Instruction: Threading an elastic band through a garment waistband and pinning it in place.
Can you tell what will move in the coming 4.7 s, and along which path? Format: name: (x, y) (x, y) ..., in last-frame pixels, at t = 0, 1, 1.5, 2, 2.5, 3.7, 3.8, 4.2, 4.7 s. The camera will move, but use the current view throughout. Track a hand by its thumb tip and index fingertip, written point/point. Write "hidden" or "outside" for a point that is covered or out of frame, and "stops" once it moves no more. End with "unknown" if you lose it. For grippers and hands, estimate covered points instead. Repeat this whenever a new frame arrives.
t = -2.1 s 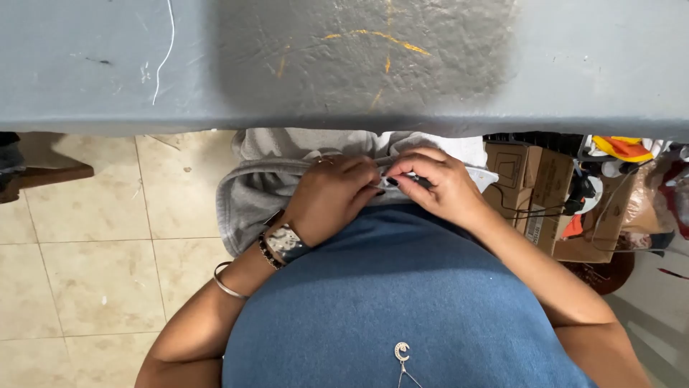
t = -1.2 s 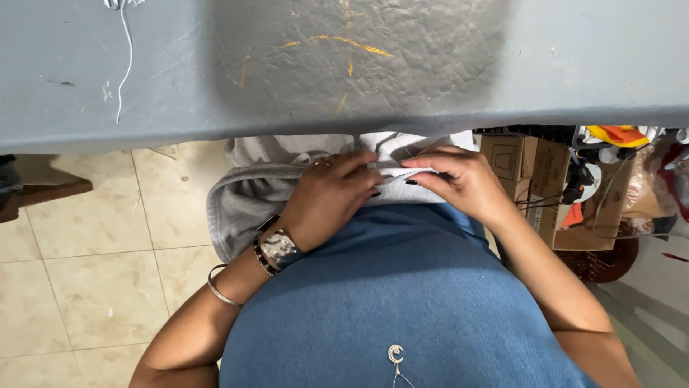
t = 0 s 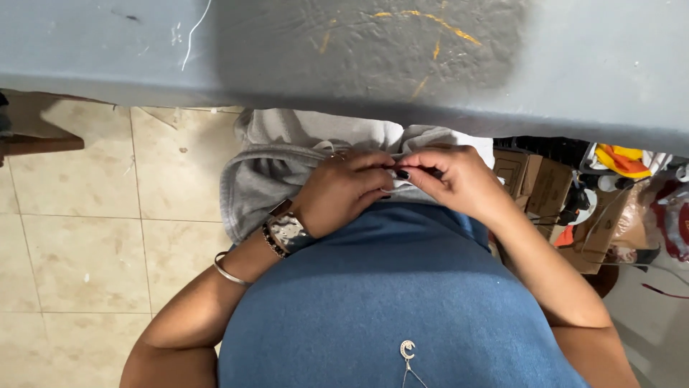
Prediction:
light gray sweat garment: (344, 138) (342, 139) (340, 137) (324, 136) (320, 133) (323, 135) (323, 134) (321, 133) (315, 125)
left hand: (391, 187)/(389, 186) (381, 186)/(377, 185) (378, 185)/(373, 178) (378, 184)/(378, 155) (376, 184)/(383, 172) (372, 181)/(375, 160) (366, 174)/(374, 153) (360, 173)/(377, 151) (386, 165)/(382, 170)
right hand: (404, 177)/(406, 173) (382, 179)/(384, 174) (393, 186)/(395, 181) (398, 175)/(398, 172) (418, 156)/(421, 147) (384, 176)/(383, 175) (387, 179)/(387, 173) (381, 192)/(378, 189) (377, 190)/(383, 179)

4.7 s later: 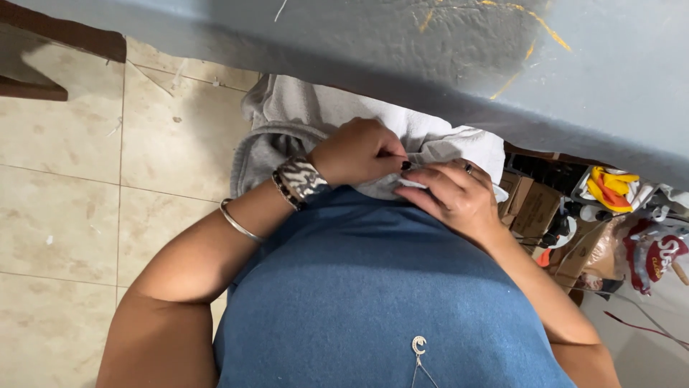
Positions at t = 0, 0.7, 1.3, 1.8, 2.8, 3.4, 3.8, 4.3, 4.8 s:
light gray sweat garment: (344, 111) (349, 117) (348, 116) (347, 124) (351, 125) (354, 123) (359, 123) (356, 105) (353, 106)
left hand: (408, 162)/(402, 167) (399, 161)/(391, 167) (394, 159)/(395, 159) (388, 180)/(390, 169) (404, 181)/(402, 169) (401, 180)/(397, 167) (400, 182)/(404, 155) (406, 164)/(381, 171) (396, 158)/(382, 164)
right hand: (399, 186)/(408, 176) (408, 185)/(406, 182) (404, 174)/(402, 176) (406, 177)/(405, 176) (408, 169)/(408, 164) (404, 168)/(408, 165) (419, 181)/(420, 175) (421, 187)/(421, 186) (406, 171)/(410, 167)

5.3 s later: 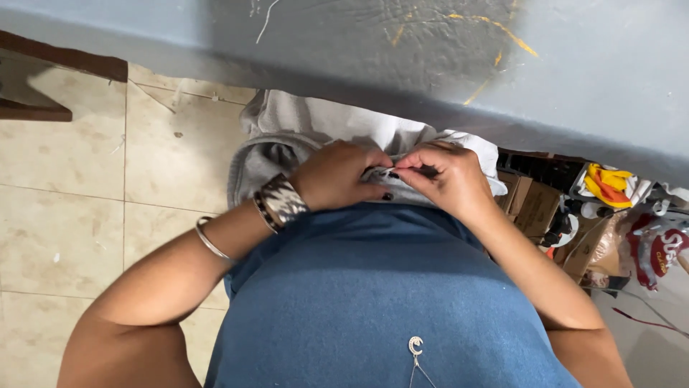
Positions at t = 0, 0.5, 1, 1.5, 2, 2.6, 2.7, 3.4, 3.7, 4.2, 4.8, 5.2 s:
light gray sweat garment: (350, 129) (344, 131) (350, 137) (367, 138) (368, 133) (361, 137) (361, 138) (364, 141) (363, 142) (366, 141) (370, 137) (361, 136)
left hand: (387, 190)/(389, 168) (386, 182)/(389, 168) (388, 180)/(399, 168) (389, 178)/(392, 174) (389, 177)/(386, 170) (386, 177)/(391, 171) (392, 186)/(395, 177) (386, 190)/(387, 185) (383, 188)/(379, 183) (383, 185)/(380, 181) (385, 178)/(389, 168) (379, 177)/(382, 168)
right hand: (396, 176)/(402, 170) (394, 178)/(397, 168) (393, 177)/(399, 169) (428, 170)/(422, 159) (419, 179)/(416, 175) (410, 183)/(410, 177) (412, 187)/(411, 184) (400, 185)/(401, 179) (409, 183)/(409, 180) (414, 191)/(416, 181) (412, 180)/(413, 172) (400, 173)/(399, 168)

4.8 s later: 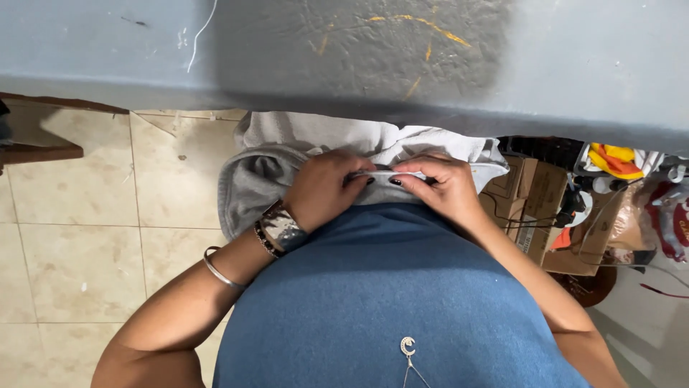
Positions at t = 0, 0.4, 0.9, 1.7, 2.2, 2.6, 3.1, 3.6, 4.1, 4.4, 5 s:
light gray sweat garment: (350, 140) (340, 140) (335, 138) (335, 140) (327, 142) (326, 141) (329, 136) (325, 139) (315, 120) (314, 120) (320, 134)
left hand: (369, 178)/(373, 168) (364, 178)/(366, 169) (364, 178)/(362, 170) (362, 180)/(363, 167) (359, 181)/(360, 165) (355, 185)/(356, 179) (358, 183)/(348, 175) (353, 184)/(352, 170) (355, 167)/(343, 179) (358, 176)/(345, 186) (354, 184)/(352, 165)
right hand: (396, 177)/(396, 169) (382, 172)/(381, 167) (378, 176)/(379, 164) (369, 174)/(368, 169) (373, 178)/(371, 173) stops

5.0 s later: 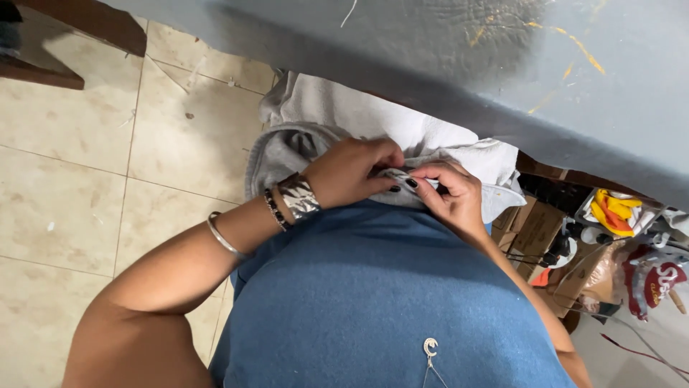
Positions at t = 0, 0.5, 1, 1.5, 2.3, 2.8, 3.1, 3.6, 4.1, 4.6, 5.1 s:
light gray sweat garment: (371, 126) (374, 131) (370, 132) (371, 134) (372, 131) (370, 133) (372, 132) (376, 129) (379, 130) (378, 131) (385, 134)
left hand: (396, 183)/(397, 163) (395, 182)/(393, 170) (398, 184)/(404, 159) (394, 183)/(394, 178) (388, 179)/(384, 176) (387, 182)/(383, 176) (389, 181)/(383, 171) (389, 173)/(381, 165) stops
right hand: (411, 181)/(412, 174) (407, 177)/(409, 170) (408, 179)/(410, 172) (407, 178)/(411, 172) (403, 179)/(404, 174) (400, 177)/(402, 171) (398, 175)/(399, 169) (422, 173)/(417, 167) (412, 171)/(406, 170) (412, 170)/(408, 168) (408, 187)/(410, 181)

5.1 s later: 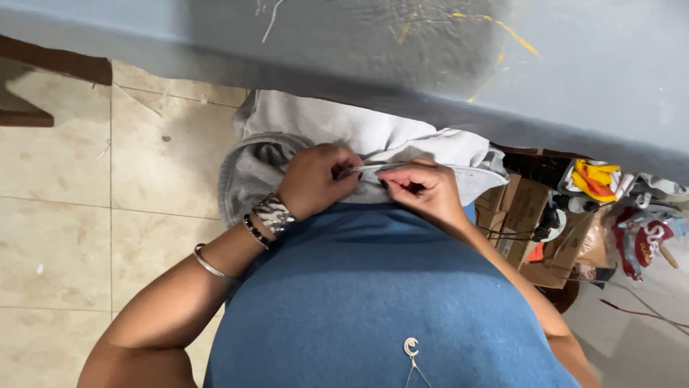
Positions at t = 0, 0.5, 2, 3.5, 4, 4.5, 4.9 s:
light gray sweat garment: (353, 135) (348, 139) (353, 149) (373, 144) (380, 143) (385, 144) (345, 125)
left hand: (362, 176)/(359, 164) (365, 182)/(362, 173) (363, 187)/(365, 178) (363, 170)/(372, 167) (380, 170)/(380, 162) (385, 166)/(384, 156) (380, 168)/(374, 161)
right hand: (383, 184)/(384, 178) (382, 183)/(382, 180) (388, 176)/(387, 175) (403, 174)/(417, 150) (420, 173)/(421, 168) (420, 168)/(418, 155) (385, 163)/(381, 159)

